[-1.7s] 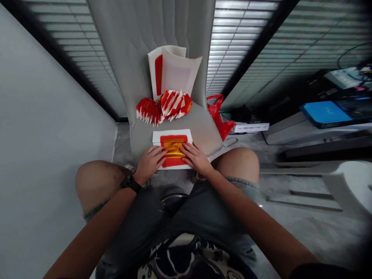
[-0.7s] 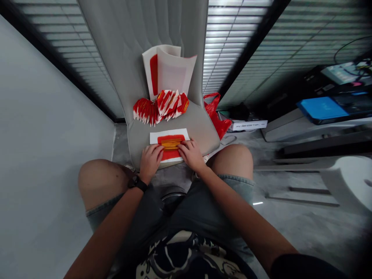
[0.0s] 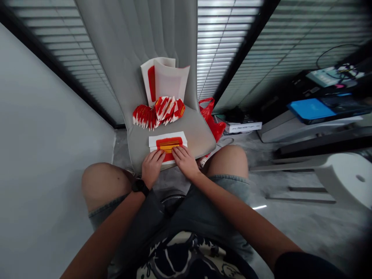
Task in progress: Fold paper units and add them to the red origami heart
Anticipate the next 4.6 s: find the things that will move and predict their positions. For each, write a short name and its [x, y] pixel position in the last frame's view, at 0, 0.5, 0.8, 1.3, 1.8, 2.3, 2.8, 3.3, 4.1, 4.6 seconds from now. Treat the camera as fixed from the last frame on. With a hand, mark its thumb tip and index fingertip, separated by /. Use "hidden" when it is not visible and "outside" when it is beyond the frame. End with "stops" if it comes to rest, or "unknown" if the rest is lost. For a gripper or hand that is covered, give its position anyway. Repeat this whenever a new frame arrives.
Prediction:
white paper sheet with red and gold print: [169, 148] [168, 148] [168, 149] [169, 150] [168, 150] [168, 150] [169, 151] [169, 155] [174, 160] [181, 135]
left hand: [162, 161]/[167, 153] [160, 164]/[165, 154] [158, 163]/[160, 153] [160, 154]/[164, 148] [159, 158]/[163, 150] [167, 162]/[171, 151] [160, 160]/[159, 150] [173, 175]/[178, 160] [164, 161]/[164, 150] [145, 151]/[148, 145]
right hand: [175, 158]/[170, 151] [177, 163]/[173, 152] [180, 163]/[178, 151] [178, 149]/[175, 144] [176, 155]/[174, 148] [176, 156]/[175, 148] [184, 157]/[182, 150] [192, 163]/[190, 163] [181, 168]/[182, 170] [198, 151]/[195, 145]

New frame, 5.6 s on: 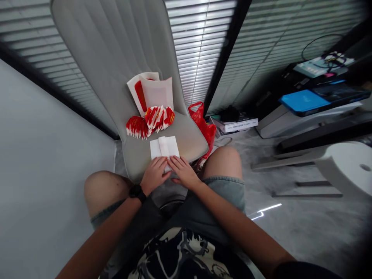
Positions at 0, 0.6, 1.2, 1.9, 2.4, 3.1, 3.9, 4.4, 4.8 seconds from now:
left hand: [170, 171]/[170, 162] [164, 169]/[166, 168] [164, 161]/[163, 159] [164, 176]/[168, 166] [166, 180]/[167, 164] [168, 175]/[167, 164] [165, 173]/[170, 166] [164, 167]/[167, 166] [164, 159]/[165, 159]
right hand: [173, 177]/[166, 162] [170, 170]/[167, 167] [168, 160]/[171, 159] [167, 166]/[165, 156] [169, 173]/[164, 160] [162, 158]/[159, 152] [176, 170]/[167, 163] [173, 164]/[172, 164] [172, 158]/[173, 156]

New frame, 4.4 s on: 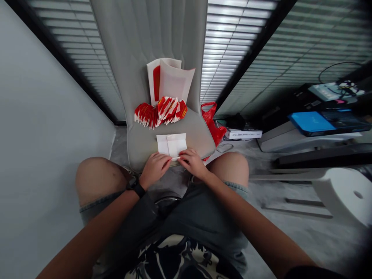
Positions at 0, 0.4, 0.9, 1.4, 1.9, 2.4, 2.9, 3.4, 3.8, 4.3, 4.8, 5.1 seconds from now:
white paper sheet with red and gold print: [172, 146] [172, 145] [172, 146] [172, 146] [172, 146] [172, 147] [172, 146] [172, 146] [170, 147] [165, 150] [168, 151] [169, 152]
left hand: [171, 161]/[173, 161] [170, 153]/[171, 153] [173, 168]/[178, 159] [172, 169]/[177, 158] [171, 169]/[176, 159] [170, 169]/[176, 158] [169, 170]/[176, 158] [171, 172]/[177, 158] [176, 172]/[178, 159] [172, 168]/[173, 158] [173, 167]/[174, 159] [170, 166]/[172, 159]
right hand: [179, 160]/[177, 159] [178, 154]/[178, 152] [177, 152]/[178, 150] [176, 153]/[179, 145] [176, 163]/[174, 153] [177, 167]/[173, 155] [180, 163]/[176, 153] [179, 166]/[177, 152] [171, 141]/[166, 125] [168, 151]/[166, 150] [167, 142]/[166, 142] [168, 143]/[171, 143]

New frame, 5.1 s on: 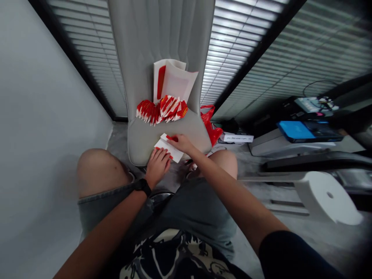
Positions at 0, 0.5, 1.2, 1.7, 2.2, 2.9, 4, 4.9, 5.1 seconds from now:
left hand: [170, 161]/[172, 154] [170, 158]/[172, 155] [174, 153]/[175, 147] [175, 150]/[175, 150] [176, 148]/[175, 147] [174, 146]/[176, 137] [174, 147]/[173, 133] [171, 140]/[172, 141] [170, 139]/[172, 140]
right hand: [168, 139]/[171, 140] [174, 144]/[174, 142] [179, 143]/[180, 144] [179, 140]/[179, 140] [177, 144]/[174, 141] [176, 146]/[173, 143] [175, 140]/[176, 142] [172, 138]/[173, 140] [173, 137]/[176, 143]

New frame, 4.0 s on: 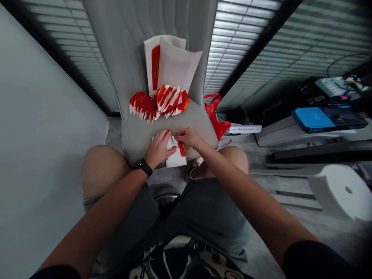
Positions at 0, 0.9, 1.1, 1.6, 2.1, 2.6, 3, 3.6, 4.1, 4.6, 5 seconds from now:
white paper sheet with red and gold print: [176, 152] [178, 152] [177, 150] [177, 147] [176, 147] [176, 150] [176, 143] [164, 134] [168, 140] stops
left hand: [175, 146]/[173, 131] [171, 139]/[173, 140] [170, 139]/[172, 139] [169, 134]/[170, 138] [168, 136]/[170, 138] [170, 137]/[171, 139] [168, 139]/[167, 139] [161, 142]/[159, 144] [160, 148]/[157, 141] [163, 156]/[165, 154] [163, 152]/[163, 150]
right hand: [176, 138]/[177, 141] [173, 137]/[173, 139] [173, 136]/[178, 143] [172, 134]/[177, 139] [174, 137]/[174, 141] [173, 138]/[177, 142] [173, 127]/[172, 127] [171, 154]/[166, 143] [169, 155]/[165, 153] [167, 152]/[167, 152] [166, 148]/[168, 148]

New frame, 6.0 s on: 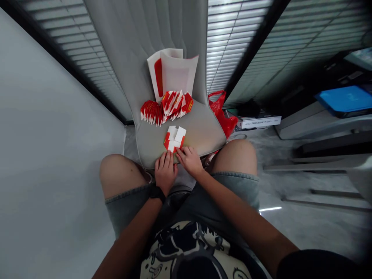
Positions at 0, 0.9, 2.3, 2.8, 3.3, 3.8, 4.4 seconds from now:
left hand: [174, 166]/[175, 153] [174, 164]/[176, 154] [171, 131]/[172, 127] [171, 134]/[171, 130] [171, 130]/[171, 131] [169, 128]/[174, 128] [172, 125]/[174, 127]
right hand: [177, 155]/[176, 149] [183, 152]/[180, 149] [177, 134]/[173, 134] [174, 133]/[173, 134] [172, 130]/[172, 132] [173, 131]/[173, 129] [174, 124]/[179, 130]

